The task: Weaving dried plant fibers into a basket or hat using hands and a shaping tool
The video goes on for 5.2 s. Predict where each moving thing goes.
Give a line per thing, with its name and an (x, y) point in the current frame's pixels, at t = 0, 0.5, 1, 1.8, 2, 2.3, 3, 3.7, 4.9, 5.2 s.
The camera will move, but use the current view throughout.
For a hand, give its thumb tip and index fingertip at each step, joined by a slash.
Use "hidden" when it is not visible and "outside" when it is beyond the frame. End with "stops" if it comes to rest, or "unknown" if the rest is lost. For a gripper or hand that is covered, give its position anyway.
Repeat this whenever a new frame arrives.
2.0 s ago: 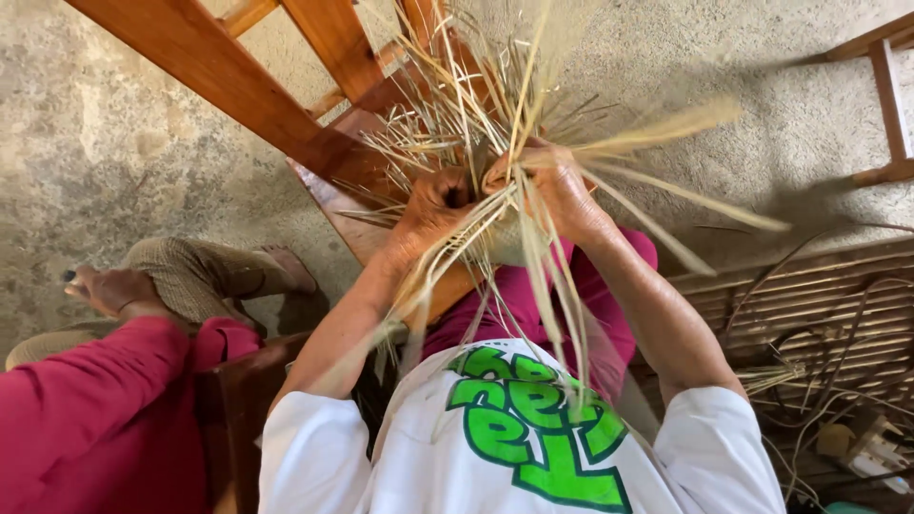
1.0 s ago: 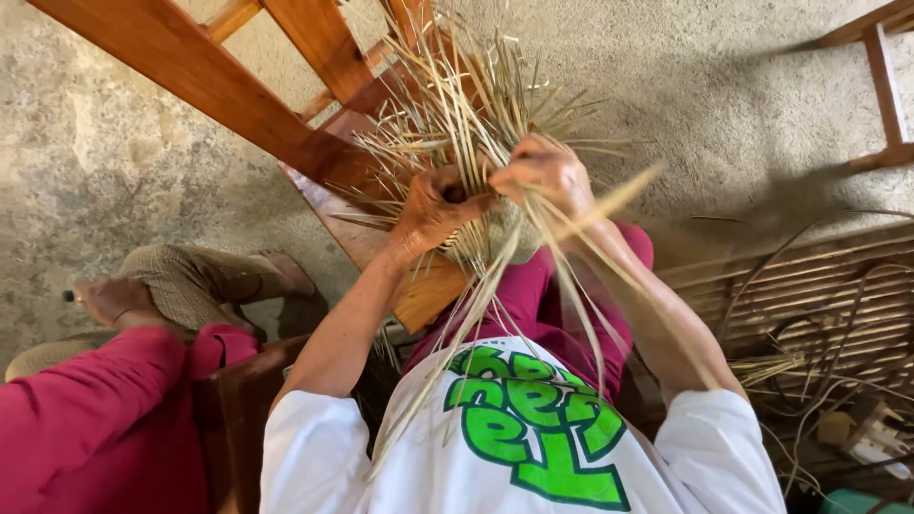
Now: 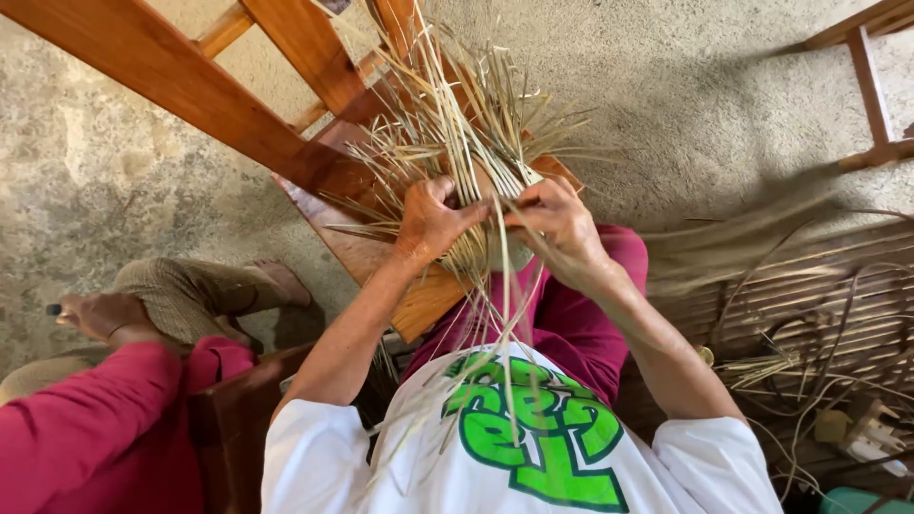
left hand: (488, 203)/(446, 217) (502, 213)/(477, 159) (511, 207)/(483, 144) (501, 195)/(491, 166) (502, 201)/(490, 164) (499, 192)/(493, 170) (504, 180)/(501, 158) (501, 188)/(502, 161) (506, 154)/(495, 142) (452, 95)/(454, 98)
right hand: (514, 231)/(508, 225) (492, 158)/(496, 172) (522, 210)/(521, 206) (516, 183)/(515, 185) (512, 190)/(520, 189) (528, 183)/(525, 181) (524, 165)/(523, 167) (531, 183)/(539, 202) (506, 206)/(509, 185) (488, 250)/(491, 219)

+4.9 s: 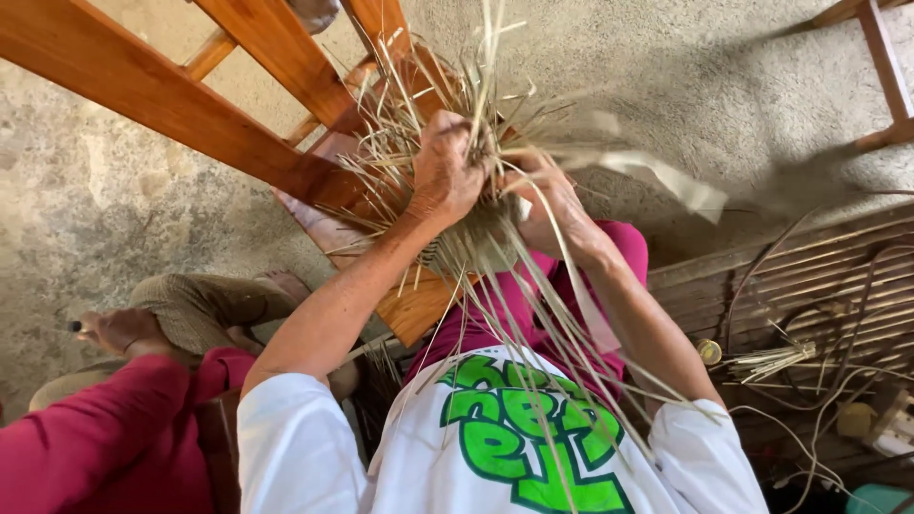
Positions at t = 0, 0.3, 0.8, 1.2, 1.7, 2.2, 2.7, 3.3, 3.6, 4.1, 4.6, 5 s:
partly woven straw basket: (478, 221) (466, 222) (478, 215) (483, 204) (477, 192) (480, 192) (479, 189) (478, 190) (479, 189) (479, 188) (477, 188) (460, 218)
left hand: (493, 158)/(482, 147) (436, 103)/(438, 106) (386, 75)/(327, 37) (523, 245)/(508, 199) (528, 249)/(507, 206) (528, 244)/(508, 199) (523, 243)/(506, 202) (523, 244)/(507, 202) (523, 242)/(506, 206) (524, 242)/(505, 206) (522, 243)/(505, 207) (547, 276)/(546, 259)
right hand: (494, 209)/(496, 188) (472, 255)/(473, 223) (604, 269)/(655, 229) (522, 202)/(513, 182) (496, 178)/(503, 172) (506, 169)/(510, 162) (518, 175)/(513, 165) (513, 178)/(523, 185) (503, 190)/(514, 187) (509, 189)/(518, 185) (508, 195)/(505, 187) (463, 205)/(467, 201)

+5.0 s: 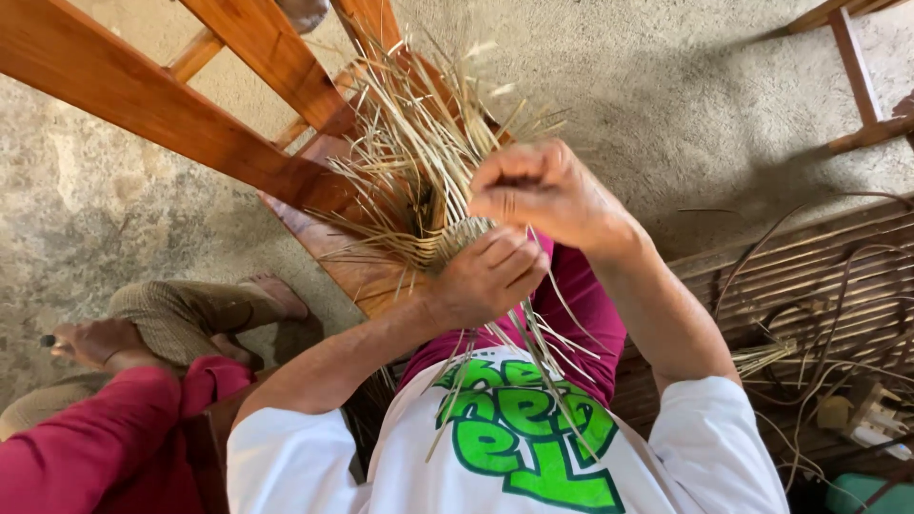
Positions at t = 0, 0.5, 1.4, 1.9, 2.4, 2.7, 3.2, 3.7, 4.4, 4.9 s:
partly woven straw basket: (460, 221) (480, 233) (467, 217) (475, 212) (470, 227) (448, 246) (453, 248) (449, 246) (467, 230) (459, 220)
left hand: (549, 278)/(547, 261) (510, 171)/(503, 172) (435, 232)/(413, 240) (437, 237)/(426, 234) (438, 257)/(425, 258) (424, 251)/(427, 249) (414, 251)/(430, 243) (431, 253)/(430, 247) stops
right hand: (466, 208)/(470, 205) (499, 226)/(520, 170) (498, 220)/(510, 185) (542, 193)/(516, 181) (528, 213)/(541, 182) (422, 210)/(455, 202) (427, 223)/(432, 221) (418, 223)/(442, 226) (513, 279)/(539, 189) (453, 266)/(444, 252)

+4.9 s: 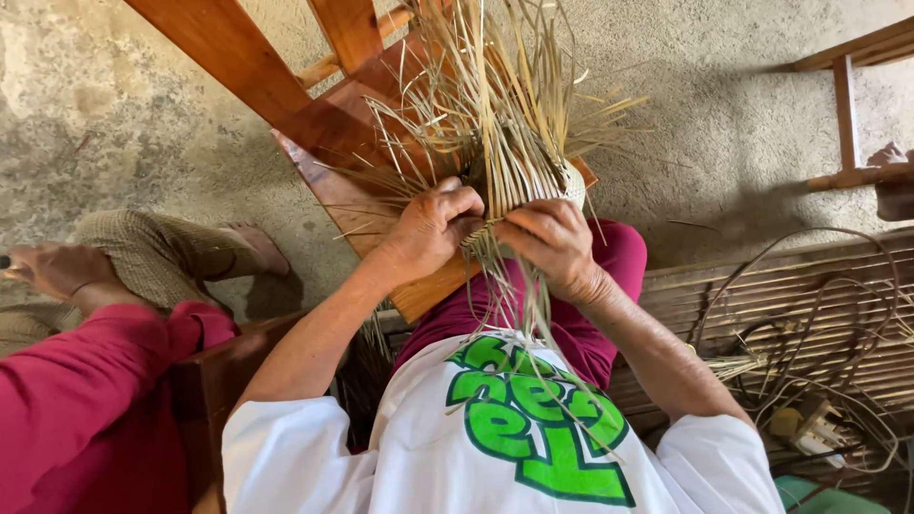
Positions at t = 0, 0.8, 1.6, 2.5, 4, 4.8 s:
left hand: (483, 224)/(481, 222) (497, 232)/(487, 215) (516, 225)/(507, 216) (517, 220)/(486, 216) (520, 207)/(482, 211) (533, 212)/(490, 166)
right hand: (504, 244)/(497, 228) (481, 229)/(517, 194) (511, 216)/(510, 204) (526, 214)/(523, 204) (541, 233)/(537, 216) (530, 181)/(551, 157)

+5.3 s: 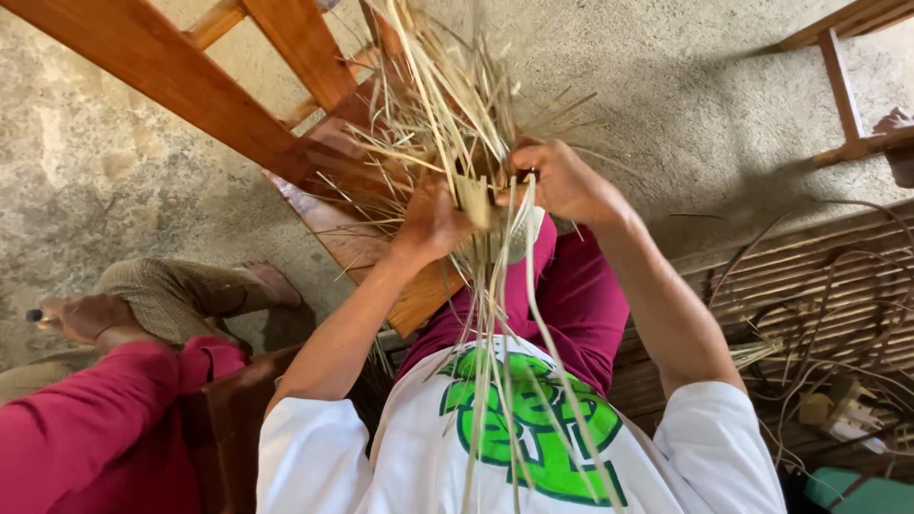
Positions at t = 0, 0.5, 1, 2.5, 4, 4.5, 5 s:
partly woven straw basket: (494, 207) (491, 203) (494, 215) (499, 212) (486, 211) (507, 200) (500, 184)
left hand: (508, 215)/(479, 154) (477, 149)/(491, 143) (519, 204)/(494, 145) (517, 199)/(505, 170) (416, 78)/(415, 79) (503, 173)/(465, 117) (525, 236)/(521, 200)
right hand: (489, 211)/(514, 194) (508, 196)/(510, 188) (534, 214)/(520, 204) (546, 202)/(551, 210) (496, 269)/(487, 265) (583, 246)/(619, 207) (528, 213)/(521, 191)

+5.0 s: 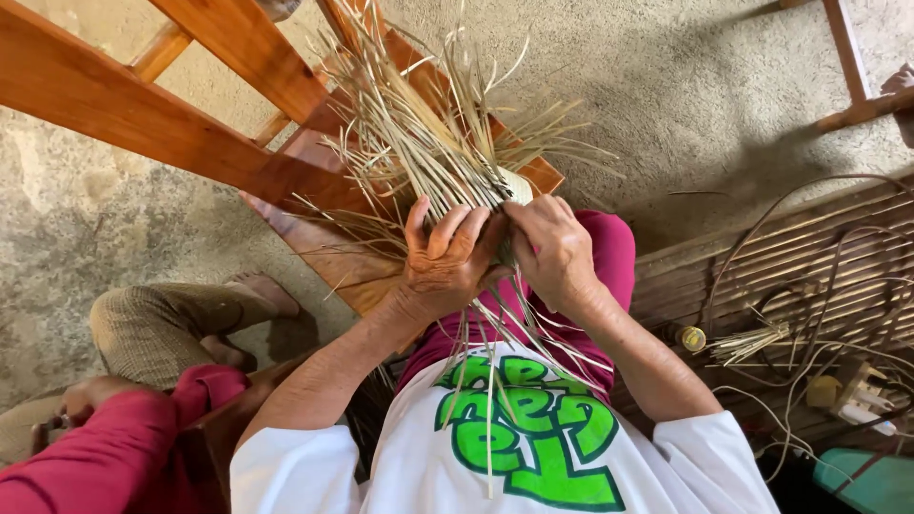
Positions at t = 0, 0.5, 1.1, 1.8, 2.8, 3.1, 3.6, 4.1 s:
partly woven straw basket: (478, 207) (476, 216) (490, 231) (465, 228) (458, 234) (468, 230) (463, 223) (456, 230)
left hand: (510, 259)/(503, 220) (511, 276)/(516, 261) (511, 191)/(507, 199) (436, 245)/(417, 258) (439, 239)/(427, 234) (439, 247)/(424, 243) stops
right hand: (513, 226)/(505, 205) (513, 199)/(523, 207) (510, 233)/(528, 179) (498, 241)/(494, 216) (451, 227)/(477, 158) (540, 254)/(555, 188) (465, 262)/(446, 252) (453, 258)/(442, 248)

